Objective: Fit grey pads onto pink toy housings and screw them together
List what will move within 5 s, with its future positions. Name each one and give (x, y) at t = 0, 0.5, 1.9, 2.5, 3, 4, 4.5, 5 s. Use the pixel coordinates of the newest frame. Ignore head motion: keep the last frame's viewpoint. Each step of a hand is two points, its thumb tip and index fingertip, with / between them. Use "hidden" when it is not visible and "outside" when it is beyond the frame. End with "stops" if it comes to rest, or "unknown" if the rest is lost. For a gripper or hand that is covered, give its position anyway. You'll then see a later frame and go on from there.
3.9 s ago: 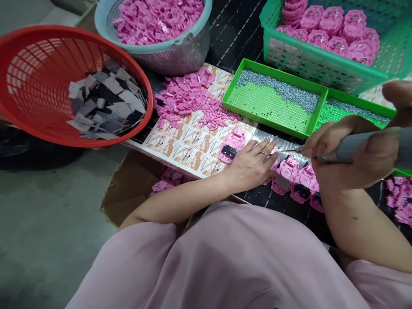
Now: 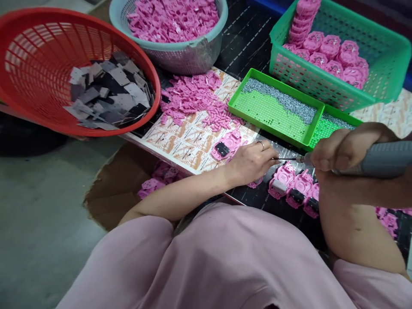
grey electric screwdriver: (386, 155) (407, 200) (408, 101) (392, 90) (402, 160) hidden hidden outside
pink housing with light grey pad: (281, 181) (280, 184) (277, 178) (277, 178) (275, 178) (254, 160) stops
pink housing with black pad: hidden hidden (338, 214) (338, 214) (338, 214) (338, 214) (325, 201) (311, 187)
left hand: (281, 161)/(275, 158) (290, 176)/(278, 170) (283, 195)/(287, 170) (282, 195)/(287, 170) (281, 197)/(287, 169) (316, 224)/(335, 202) (318, 216)/(332, 202) (304, 206)/(321, 189)

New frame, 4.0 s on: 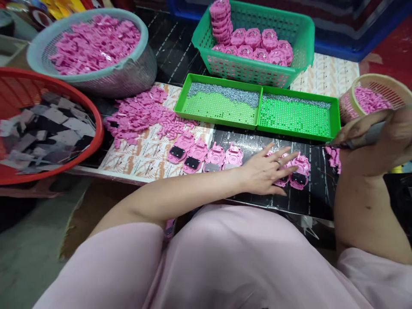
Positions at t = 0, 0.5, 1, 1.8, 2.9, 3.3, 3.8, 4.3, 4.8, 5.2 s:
grey electric screwdriver: hidden hidden (307, 68) (254, 57) (245, 99) (244, 106) (247, 112) (248, 48) (246, 44) (258, 100)
pink housing with black pad: (249, 162) (249, 162) (249, 162) (229, 157) (234, 157) (235, 158) stops
pink housing with black pad: (281, 172) hidden hidden (256, 161) stops
pink housing with black pad: (299, 172) (288, 170) (273, 162) stops
left hand: (284, 193)/(295, 167) (288, 185)/(297, 169) (274, 181)/(284, 161) (243, 165)/(243, 149) (244, 168)/(244, 149) stops

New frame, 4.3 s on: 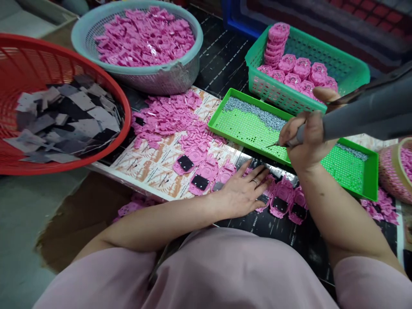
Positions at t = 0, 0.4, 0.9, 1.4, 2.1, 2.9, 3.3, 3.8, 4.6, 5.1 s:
grey electric screwdriver: (357, 118) (348, 107) (358, 184) (363, 234) (366, 200) (409, 256) outside (396, 204) (379, 131) (365, 124)
pink housing with black pad: (263, 196) (263, 196) (265, 194) (263, 202) (265, 202) (273, 213) stops
left hand: (266, 205)/(271, 180) (266, 205)/(270, 182) (266, 204)/(271, 180) (272, 191)/(271, 186) (267, 188)/(262, 188) (282, 197)/(274, 193) (290, 200)/(283, 194) (285, 217)/(289, 193) stops
right hand: (313, 112)/(314, 98) (291, 115)/(294, 105) (374, 181)/(380, 144) (403, 251)/(399, 202) (329, 186)/(341, 160) outside outside (357, 189)/(365, 175) (338, 119)/(341, 107) (321, 121)/(323, 110)

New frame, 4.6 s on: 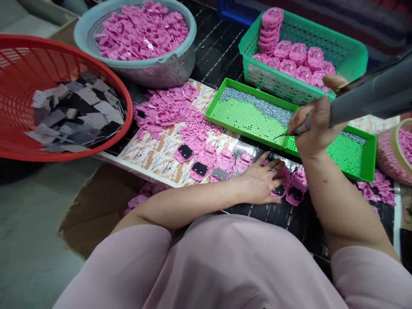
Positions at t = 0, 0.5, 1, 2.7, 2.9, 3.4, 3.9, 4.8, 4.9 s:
grey electric screwdriver: (357, 101) (345, 96) (380, 167) hidden (328, 60) (355, 62) (378, 108) outside outside
left hand: (281, 202)/(284, 179) (280, 202)/(284, 178) (280, 200)/(284, 177) (281, 202)/(284, 179) (281, 202)/(284, 178) (279, 170)/(276, 163) (274, 141)/(269, 137) (299, 180)/(293, 177) (294, 175)/(293, 175)
right hand: (318, 93)/(325, 83) (305, 97)/(308, 88) (357, 159)/(365, 133) unknown

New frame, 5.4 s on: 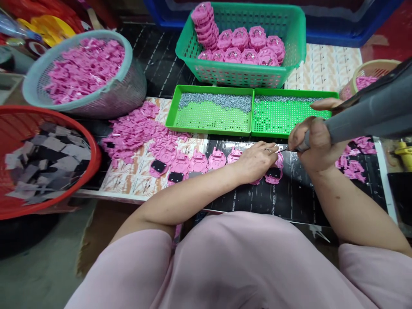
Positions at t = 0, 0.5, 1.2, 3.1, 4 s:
grey electric screwdriver: (360, 120) (383, 132) (378, 149) hidden hidden
pink housing with grey pad: (197, 167) (197, 167) (197, 167) (185, 181) (98, 263)
pink housing with light grey pad: (217, 160) (217, 160) (217, 160) (217, 160) (147, 226)
pink housing with black pad: (234, 156) (234, 156) (234, 156) (234, 156) (147, 229)
pink housing with black pad: (255, 180) (255, 180) (255, 180) (255, 180) (176, 207)
pink housing with black pad: (274, 168) (276, 168) (277, 169) (270, 175) (189, 196)
left hand: (274, 161)/(274, 160) (277, 162)/(274, 160) (277, 161)/(272, 160) (194, 188)/(194, 168) (143, 250)/(142, 234)
right hand: (314, 121)/(319, 111) (338, 126)/(344, 97) (362, 137)/(370, 107) (265, 188)/(262, 168) (197, 234)/(179, 214)

